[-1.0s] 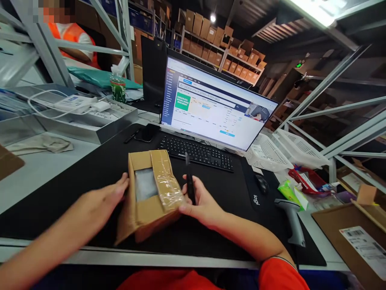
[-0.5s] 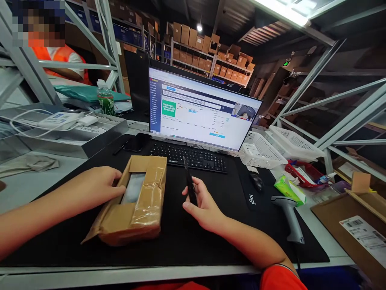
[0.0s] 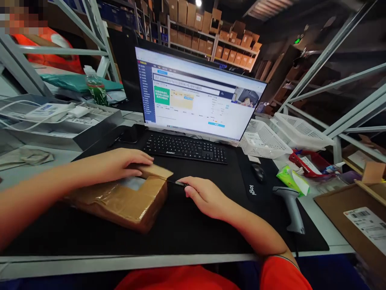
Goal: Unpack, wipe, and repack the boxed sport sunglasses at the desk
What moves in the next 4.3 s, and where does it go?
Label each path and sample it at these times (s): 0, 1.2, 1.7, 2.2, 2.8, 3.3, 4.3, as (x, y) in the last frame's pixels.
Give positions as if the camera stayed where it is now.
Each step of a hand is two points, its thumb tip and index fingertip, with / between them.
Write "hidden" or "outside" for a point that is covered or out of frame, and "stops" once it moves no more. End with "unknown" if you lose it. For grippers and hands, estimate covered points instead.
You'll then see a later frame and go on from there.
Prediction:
brown cardboard shipping box: (124, 196) (122, 189) hidden hidden (119, 197) (118, 195) (106, 202)
black utility knife: (179, 184) (182, 177) (233, 158) hidden hidden hidden hidden
frosted plastic zip bag: (133, 184) (119, 188) hidden hidden (118, 189) (105, 194) (112, 184)
left hand: (142, 169)/(148, 167) (112, 208)/(99, 196) unknown
right hand: (183, 186)/(176, 185) (193, 180)/(188, 173) (235, 162)/(236, 168) (231, 162)/(229, 159) (113, 213)/(123, 209) (156, 216)/(150, 173) (146, 167)/(142, 170)

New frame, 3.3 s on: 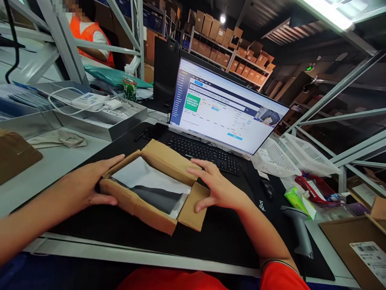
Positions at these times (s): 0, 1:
frosted plastic zip bag: (151, 185) (156, 177)
left hand: (116, 191)/(117, 156) (130, 205)/(131, 183)
right hand: (192, 213)/(186, 172) (184, 166)/(179, 168)

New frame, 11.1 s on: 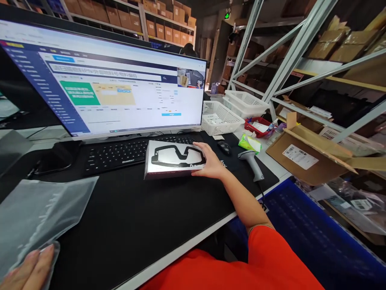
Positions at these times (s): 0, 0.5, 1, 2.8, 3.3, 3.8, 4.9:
silver printed sunglasses box sleeve: (175, 159) (149, 191) hidden (139, 193) (115, 188) (84, 181) hidden
silver inner box tray: hidden hidden hidden (193, 165) (186, 178) (184, 173) (173, 202)
right hand: (191, 175)/(191, 143) (177, 196)/(172, 162) (192, 193)/(186, 164) (190, 156)/(195, 162) (211, 172)/(215, 173) (199, 181)/(196, 155) (203, 219)/(200, 232)

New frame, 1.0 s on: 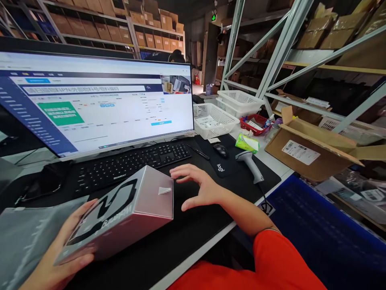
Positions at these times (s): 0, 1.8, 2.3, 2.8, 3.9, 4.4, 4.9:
silver printed sunglasses box sleeve: hidden (128, 214) (100, 212) (62, 211) hidden hidden (40, 219)
silver inner box tray: hidden (187, 175) (181, 189) (179, 183) (169, 217) (158, 225) (158, 225)
right hand: (181, 212)/(173, 179) (182, 166)/(188, 172) (207, 179)/(211, 180) (195, 191)/(190, 163) (201, 233)/(199, 248) (200, 209)/(194, 210) (190, 184)/(180, 187)

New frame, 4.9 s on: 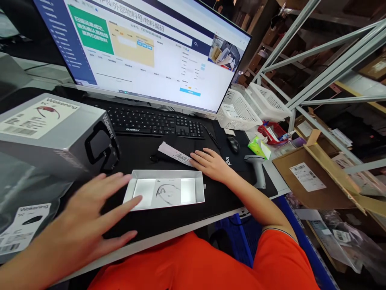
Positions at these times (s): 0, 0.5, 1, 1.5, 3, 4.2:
silver printed sunglasses box sleeve: (57, 139) (57, 139) (57, 139) (57, 139) (80, 136) (62, 146)
silver inner box tray: (165, 190) (164, 195) (162, 189) (162, 182) (145, 138) (145, 138)
white printed paper card: (177, 155) (175, 162) (164, 191) (166, 186) hidden hidden
black zippered sunglasses pouch: (175, 149) (175, 149) (175, 149) (185, 145) (179, 160) (196, 151)
right hand: (199, 164)/(189, 164) (198, 160)/(194, 164) (192, 173)/(187, 175) (198, 159)/(203, 135) (196, 164)/(208, 152) (206, 161)/(214, 156)

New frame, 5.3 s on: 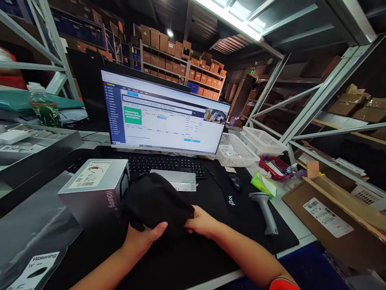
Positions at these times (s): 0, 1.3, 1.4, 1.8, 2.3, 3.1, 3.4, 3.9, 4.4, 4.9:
black zippered sunglasses pouch: (157, 205) (170, 201) (169, 199) (171, 204) (172, 215) (209, 220) (204, 225) (199, 235) (189, 217) (168, 206)
right hand: (174, 226)/(180, 219) (192, 213)/(199, 229) (191, 200)/(197, 218) (187, 201)/(194, 209) (182, 202)/(177, 212) (208, 244)/(209, 245) (203, 245)/(202, 247) (222, 202)/(223, 204) (209, 187)/(210, 184) (187, 216)/(186, 200)

